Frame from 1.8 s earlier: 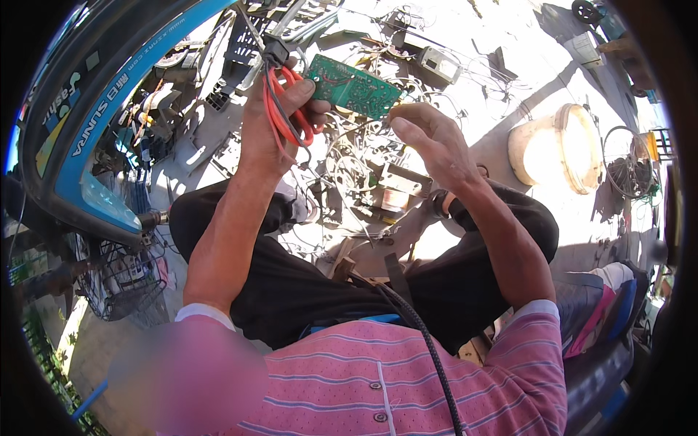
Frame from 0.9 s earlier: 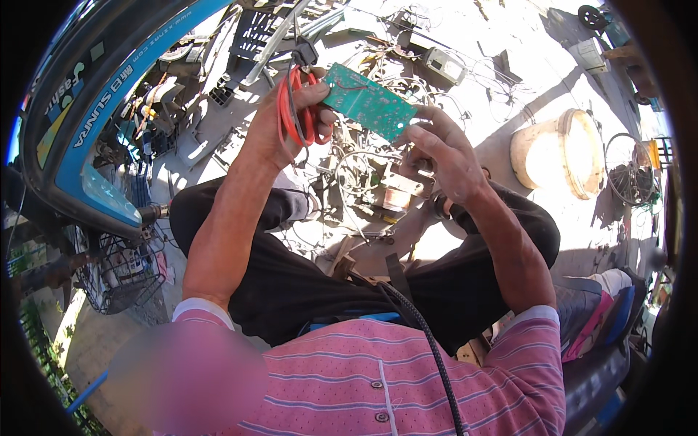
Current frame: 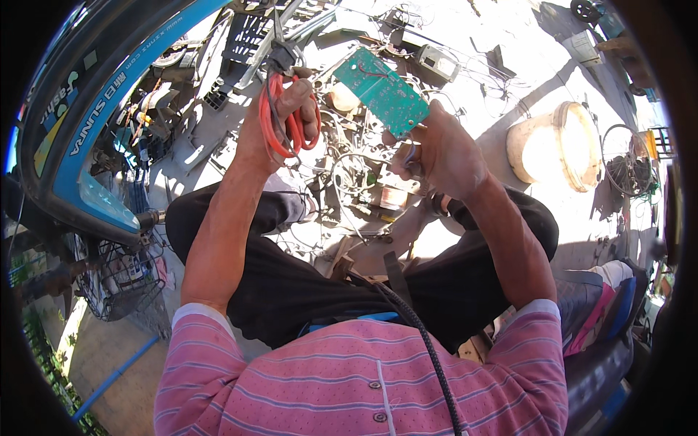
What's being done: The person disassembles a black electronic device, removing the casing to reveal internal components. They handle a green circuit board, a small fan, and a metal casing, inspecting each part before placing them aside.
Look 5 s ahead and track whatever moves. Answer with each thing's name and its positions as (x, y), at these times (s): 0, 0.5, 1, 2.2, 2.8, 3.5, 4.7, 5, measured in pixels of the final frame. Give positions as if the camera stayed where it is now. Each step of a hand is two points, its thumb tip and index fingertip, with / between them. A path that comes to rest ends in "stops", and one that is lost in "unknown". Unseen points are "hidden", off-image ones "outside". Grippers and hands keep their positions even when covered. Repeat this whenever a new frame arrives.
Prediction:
green circuit board: (382, 92) (414, 69) (407, 73) (412, 81) (409, 79) (397, 90) (401, 91) (366, 110)
red-handled scissors: (284, 85) (344, 190) (343, 191) (355, 196) (350, 197) (351, 189) (323, 182) (321, 177)
black power cable: (338, 174) (383, 148) (384, 149) (383, 150) (381, 149) (382, 151) (364, 164) (360, 167)
left hand: (308, 83)/(313, 77) (366, 214)/(377, 187) (364, 214)/(375, 193) (373, 212)/(378, 193) (363, 214)/(372, 194) (367, 205)/(368, 192) (319, 176)/(311, 176) (370, 116)/(377, 104)
right hand: (432, 96)/(387, 111) (467, 85)/(421, 91) (462, 88)/(415, 99) (464, 92)/(432, 118) (459, 93)/(428, 111) (443, 103)/(417, 119) (410, 132)/(418, 100) (392, 161)/(391, 120)

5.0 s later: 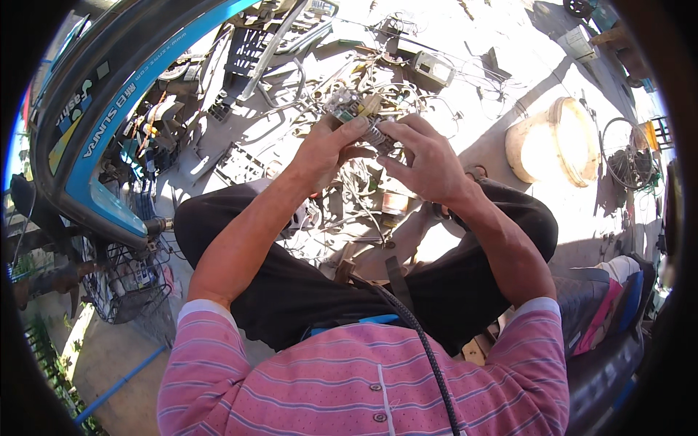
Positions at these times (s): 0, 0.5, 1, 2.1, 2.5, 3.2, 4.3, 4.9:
green circuit board: (358, 116) (319, 112) (390, 169) (302, 75) (208, 62) (248, 71) (276, 110) (308, 109)
black power cable: (354, 169) (414, 150) (475, 133) (453, 25) (487, 132) (578, 238) hidden hidden
left hand: (362, 120)/(369, 109) (311, 90)/(339, 92) (397, 178)/(398, 172) (244, 47)/(297, 28) (170, 50)/(212, 29) (226, 39)/(260, 37) (259, 74)/(284, 80) (302, 83)/(323, 93)
right hand: (384, 162)/(381, 123) (501, 76)/(464, 49) (531, 58)/(477, 37) (509, 40)/(502, 56) (552, 76)/(543, 80) (627, 248)/(623, 241) (577, 219)/(573, 218) (393, 171)/(397, 158)

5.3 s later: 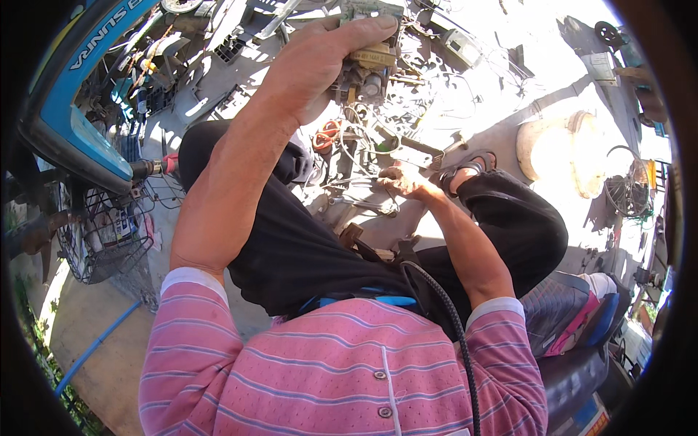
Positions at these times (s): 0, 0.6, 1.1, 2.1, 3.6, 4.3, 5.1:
green circuit board: (369, 52) (343, 60) (339, 61) (342, 55) (346, 68) (388, 93) (409, 108)
left hand: (375, 24)/(387, 37) (344, 23)/(363, 34) (338, 35)/(356, 47) (346, 32)/(356, 38) (352, 34)/(360, 44) (392, 64)/(403, 72) (403, 78)/(417, 94)
right hand: (377, 183)/(379, 178) (353, 213)/(359, 196) (346, 224)/(348, 207) (371, 134)/(370, 138) (518, 222)/(519, 223) (454, 122)/(440, 113) (424, 134)/(414, 132)

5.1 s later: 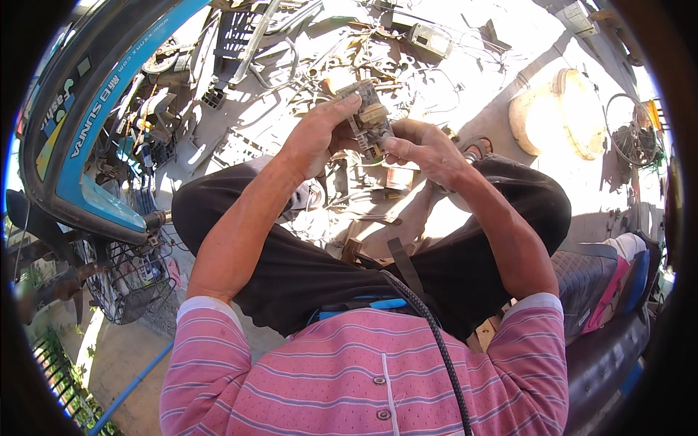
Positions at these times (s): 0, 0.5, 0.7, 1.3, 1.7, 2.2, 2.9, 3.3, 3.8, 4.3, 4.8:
green circuit board: (369, 120) (374, 118) (377, 121) (394, 128) (369, 95) (347, 91) (348, 107) (342, 94) (331, 81) (340, 58) (387, 89)
black casing tray: (407, 157) (407, 157) (407, 157) (407, 157) (407, 157) (407, 157) (410, 159) (416, 156) (427, 96) (384, 107) (390, 92)
left hand: (352, 93)/(373, 104) (350, 88)/(380, 105) (365, 102)/(383, 111) (364, 107)/(371, 105) (342, 94)/(341, 86) (322, 88)/(321, 82) (335, 105)/(330, 99) (329, 94)/(327, 88) (315, 87)/(312, 80) (330, 87)/(321, 71) (375, 136)/(387, 119)
right hand: (387, 142)/(383, 140) (386, 148)/(390, 129) (379, 155)/(391, 131) (428, 128)/(376, 151) (422, 102)/(391, 122) (411, 142)/(417, 140) (424, 163)/(430, 149) (433, 151)/(440, 147) (446, 122)/(444, 120) (400, 139)/(390, 121) (406, 135)/(398, 113)

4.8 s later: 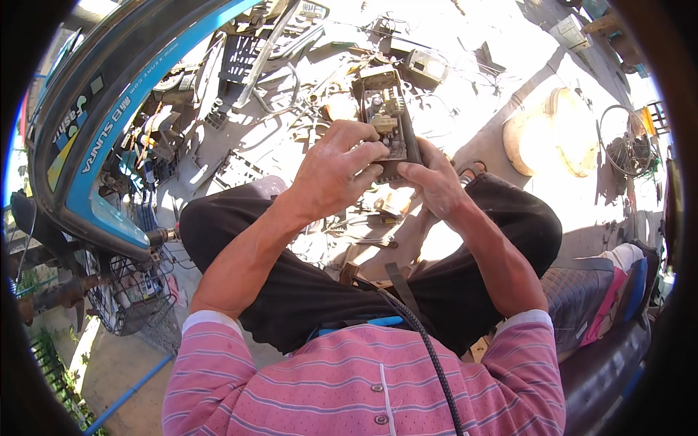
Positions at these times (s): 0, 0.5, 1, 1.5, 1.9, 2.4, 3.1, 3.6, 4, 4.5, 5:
green circuit board: (383, 122) (375, 123) (377, 129) (374, 130) (375, 131) (374, 130) (381, 126) (382, 137) (392, 152) (413, 140) (436, 133)
black casing tray: (386, 123) (380, 124) (378, 129) (378, 129) (378, 131) (377, 130) (381, 125) (382, 136) (392, 151) (412, 139) (436, 130)
left hand: (371, 166)/(383, 151) (372, 150)/(371, 118) (373, 151)/(372, 126) (373, 150)/(371, 127) (373, 151)/(371, 129) (373, 149)/(370, 124) (340, 104)/(342, 99) (359, 121)/(356, 111) (373, 133)/(368, 121) (333, 184)/(331, 186) (350, 205)/(340, 209)
right hand: (401, 165)/(393, 143) (396, 169)/(389, 142) (391, 174)/(387, 143) (391, 176)/(387, 142) (390, 176)/(386, 142) (393, 173)/(383, 145) (398, 169)/(384, 139) (410, 154)/(380, 141) (420, 130)/(373, 139) (435, 125)/(394, 125) (467, 121)/(421, 115)

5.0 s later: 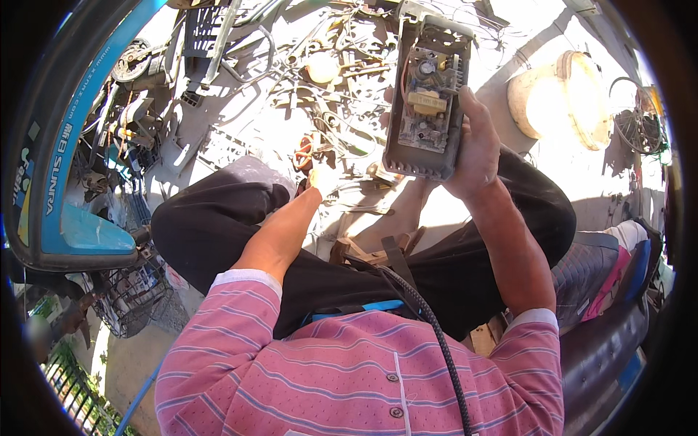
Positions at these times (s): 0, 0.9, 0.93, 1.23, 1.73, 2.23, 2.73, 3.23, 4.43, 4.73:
green circuit board: (429, 99) (425, 86) (422, 85) (454, 78) (451, 85) (405, 106) (378, 130) (374, 140) (367, 167) (368, 163)
black casing tray: (429, 96) (425, 85) (422, 84) (454, 78) (450, 83) (403, 103) (380, 130) (374, 138) (367, 166) (368, 160)
black casing lid: (333, 161) (345, 145) (342, 140) (336, 116) (289, 106) (266, 122) (300, 129) (259, 78) (318, 72) (312, 76)
left hand: (340, 170)/(330, 175) (348, 165)/(346, 164) (346, 164)/(345, 161) (327, 139)/(334, 127) (252, 112)/(273, 88) (226, 95)/(273, 80) (249, 81)/(301, 75) (268, 94)/(240, 63) (334, 123)/(329, 102) (330, 119)/(322, 97)
right hand: (469, 86)/(410, 77) (463, 75)/(403, 68) (463, 73)/(403, 66) (498, 70)/(429, 50) (490, 78)/(433, 57) (440, 88)/(384, 85) (412, 112)/(363, 117) (393, 130)/(359, 131) (368, 156)/(354, 151) (369, 154)/(357, 143)

